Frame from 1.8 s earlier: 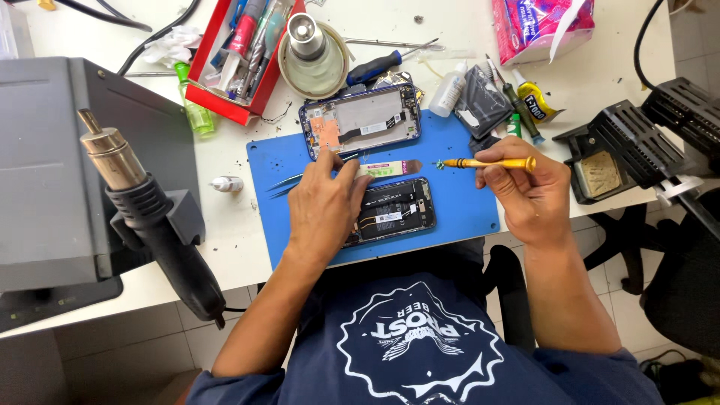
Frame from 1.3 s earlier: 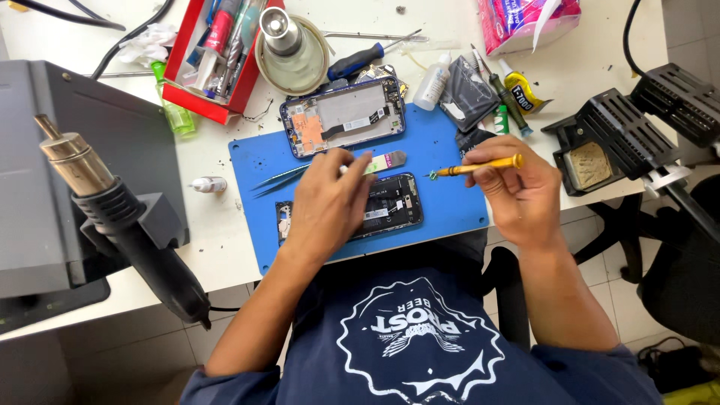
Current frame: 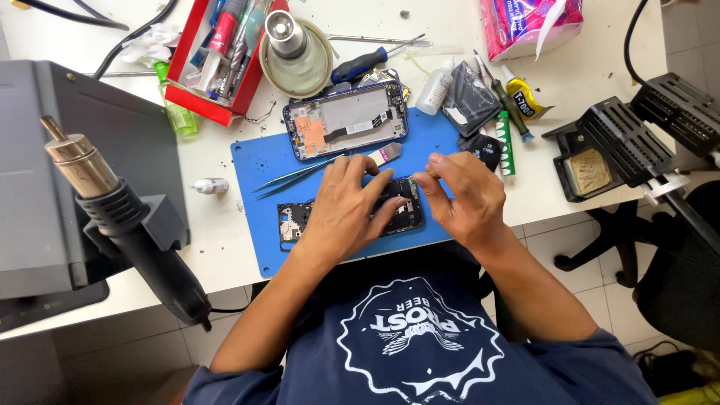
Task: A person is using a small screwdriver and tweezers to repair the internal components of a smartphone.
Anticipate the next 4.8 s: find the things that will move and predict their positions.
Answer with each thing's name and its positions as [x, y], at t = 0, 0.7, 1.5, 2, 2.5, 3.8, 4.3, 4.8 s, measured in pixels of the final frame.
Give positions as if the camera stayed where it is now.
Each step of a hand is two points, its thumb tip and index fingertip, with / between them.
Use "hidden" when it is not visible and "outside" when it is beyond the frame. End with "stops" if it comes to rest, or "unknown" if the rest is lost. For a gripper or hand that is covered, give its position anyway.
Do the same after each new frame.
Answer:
small gold precision screwdriver: [433, 171] hidden hidden [423, 182] stops
left hand: [403, 200]/[390, 172] [419, 187]/[416, 194] [426, 190]/[426, 183] [432, 192]/[429, 176] [423, 189]/[423, 174] [374, 218]/[364, 190] [367, 246]/[363, 193] [367, 245]/[361, 191]
right hand: [420, 175]/[429, 153] [418, 185]/[421, 174] [420, 180]/[414, 166] [422, 183]/[420, 163] [420, 183]/[412, 170] [422, 182]/[419, 164] [429, 179]/[430, 164] [416, 185]/[418, 158]

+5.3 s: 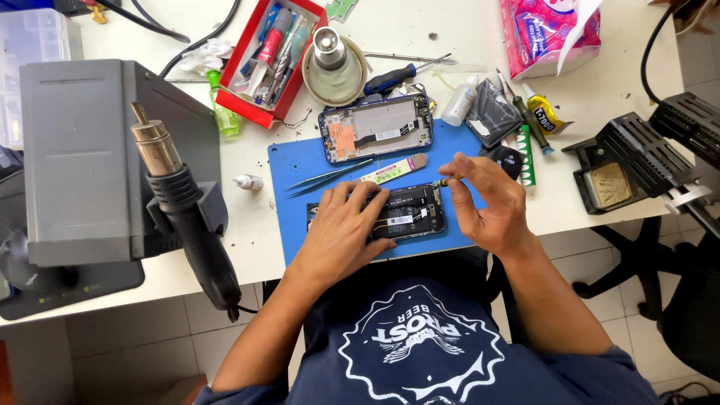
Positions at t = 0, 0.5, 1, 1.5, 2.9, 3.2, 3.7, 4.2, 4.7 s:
small gold precision screwdriver: [451, 179] [455, 173] [478, 162] [468, 155] [453, 172] [440, 175] [439, 176] [445, 176] [449, 174]
left hand: [388, 246]/[385, 194] [391, 236]/[387, 188] [428, 198]/[425, 180] [422, 188]/[419, 183] [395, 215]/[398, 183] [395, 216]/[395, 183] [396, 214]/[396, 191] [405, 226]/[404, 202] [405, 229]/[404, 206]
right hand: [449, 181]/[448, 156] [441, 184]/[451, 149] [480, 159]/[510, 120] [473, 151]/[501, 111] [440, 172]/[453, 148] [432, 178]/[435, 160] [434, 180]/[432, 162] [438, 180]/[446, 155] [442, 177]/[454, 149]

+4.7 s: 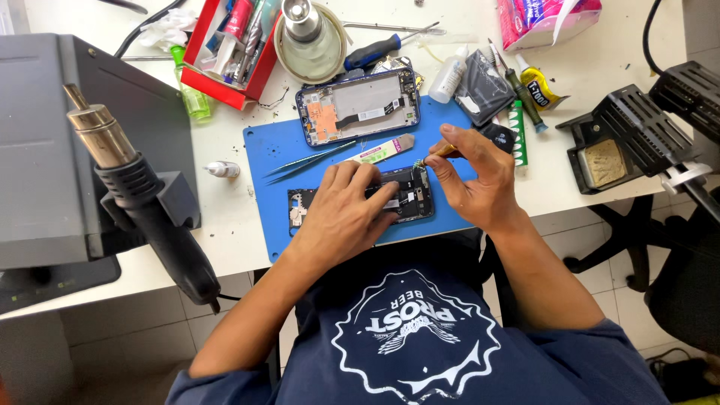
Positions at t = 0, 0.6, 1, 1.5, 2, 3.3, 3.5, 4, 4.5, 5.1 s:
left hand: [392, 212]/[391, 189] [382, 218]/[399, 158] [381, 218]/[402, 173] [379, 222]/[385, 178] [384, 216]/[376, 189] [414, 173]/[421, 157] [419, 166]/[420, 158] [424, 170]/[424, 159] [422, 186]/[425, 149] [405, 186]/[407, 162]
right hand: [430, 158]/[442, 126] [421, 157]/[431, 127] [425, 157]/[435, 125] [423, 160]/[432, 128] [420, 157]/[431, 125] [424, 165]/[424, 132] [422, 164]/[424, 130] [419, 167]/[420, 136] [433, 157]/[424, 131] [431, 155]/[431, 127]

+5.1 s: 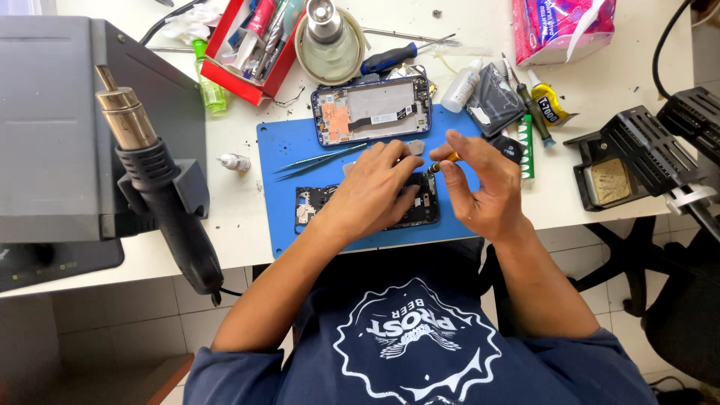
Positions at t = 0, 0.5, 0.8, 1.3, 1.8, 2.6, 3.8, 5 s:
small gold precision screwdriver: [447, 161] [443, 164] [440, 162] [442, 158] [440, 162] [448, 161] [479, 152] [483, 143]
left hand: [412, 191]/[417, 168] [415, 191]/[412, 174] [412, 190]/[408, 176] [414, 191]/[411, 173] [414, 190]/[412, 172] [406, 168]/[421, 148] [418, 178]/[416, 177] [435, 156]/[433, 158]
right hand: [442, 161]/[444, 133] [437, 163]/[441, 129] [429, 170]/[432, 141] [438, 162]/[442, 130] [441, 160]/[440, 135] [432, 169]/[443, 132] [481, 146]/[513, 114] [489, 128]/[523, 104]

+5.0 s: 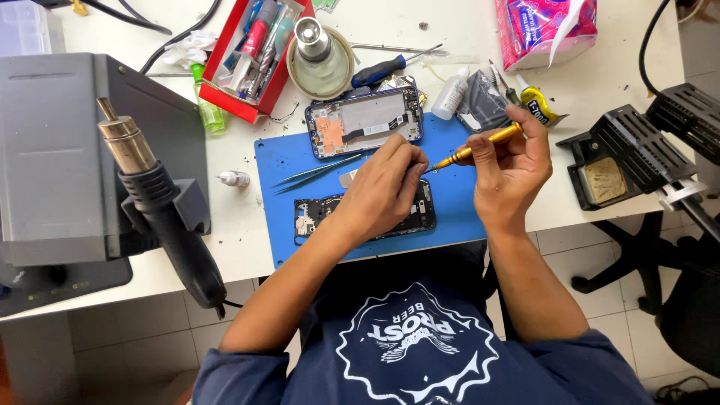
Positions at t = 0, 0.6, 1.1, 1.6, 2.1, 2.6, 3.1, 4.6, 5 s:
small gold precision screwdriver: [471, 150] [473, 149] [460, 176] [459, 180] [460, 184] [456, 184] [432, 195] hidden hidden
left hand: [425, 164]/[423, 167] [427, 174]/[428, 170] [402, 180]/[411, 168] [407, 189]/[408, 178] [408, 189]/[409, 180] [407, 186]/[407, 176] [431, 208]/[437, 193] [437, 206]/[437, 193] [442, 206]/[437, 193]
right hand: [476, 135]/[508, 110] [475, 136]/[504, 113] [455, 170]/[475, 145] [452, 172]/[469, 149] [452, 178]/[470, 158] [446, 178]/[462, 158] [429, 196]/[426, 183] [444, 198]/[437, 182] [436, 204]/[432, 185]

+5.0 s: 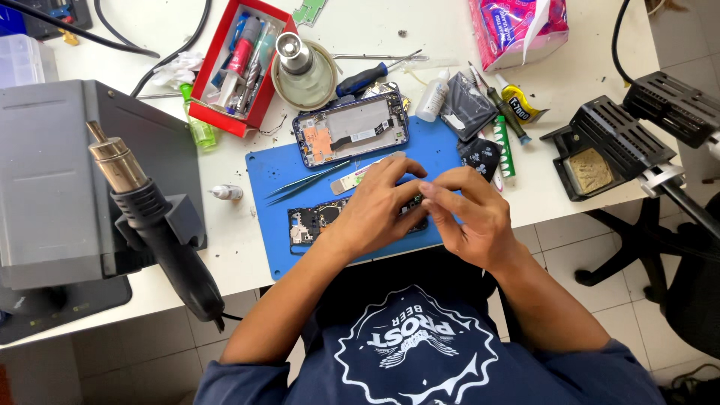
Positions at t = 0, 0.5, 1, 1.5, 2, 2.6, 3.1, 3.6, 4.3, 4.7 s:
left hand: [430, 206]/[425, 194] [424, 209]/[426, 196] [430, 205]/[427, 194] [429, 207]/[425, 193] [426, 205]/[428, 192] [424, 208]/[423, 196] [422, 205]/[429, 191] [409, 196]/[420, 191] [411, 193]/[421, 188] [406, 191]/[419, 183]
right hand: [421, 203]/[416, 186] [424, 199]/[416, 187] [425, 198]/[419, 183] [431, 197]/[424, 180] [426, 196]/[416, 179] [423, 204]/[418, 183] [432, 192]/[423, 179] [429, 193]/[421, 171] [425, 192]/[418, 168] [425, 191]/[423, 165]

